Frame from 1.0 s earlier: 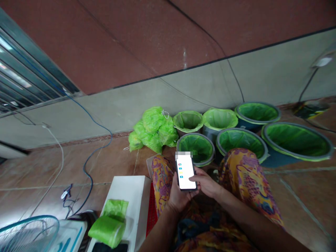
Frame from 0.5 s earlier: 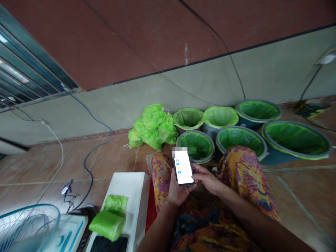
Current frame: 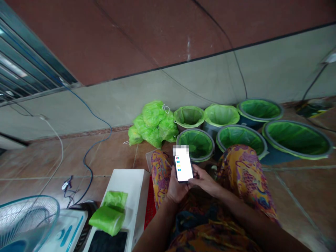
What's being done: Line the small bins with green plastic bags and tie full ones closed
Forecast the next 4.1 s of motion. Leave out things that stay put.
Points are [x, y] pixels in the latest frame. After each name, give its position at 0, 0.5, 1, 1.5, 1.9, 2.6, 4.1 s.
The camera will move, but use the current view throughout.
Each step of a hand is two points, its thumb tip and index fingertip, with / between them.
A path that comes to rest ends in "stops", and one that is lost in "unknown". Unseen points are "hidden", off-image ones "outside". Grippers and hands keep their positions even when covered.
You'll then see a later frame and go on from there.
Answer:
right hand: [187, 181]/[184, 165] [189, 182]/[185, 165] [188, 168]/[185, 166] [194, 161]/[190, 170] stops

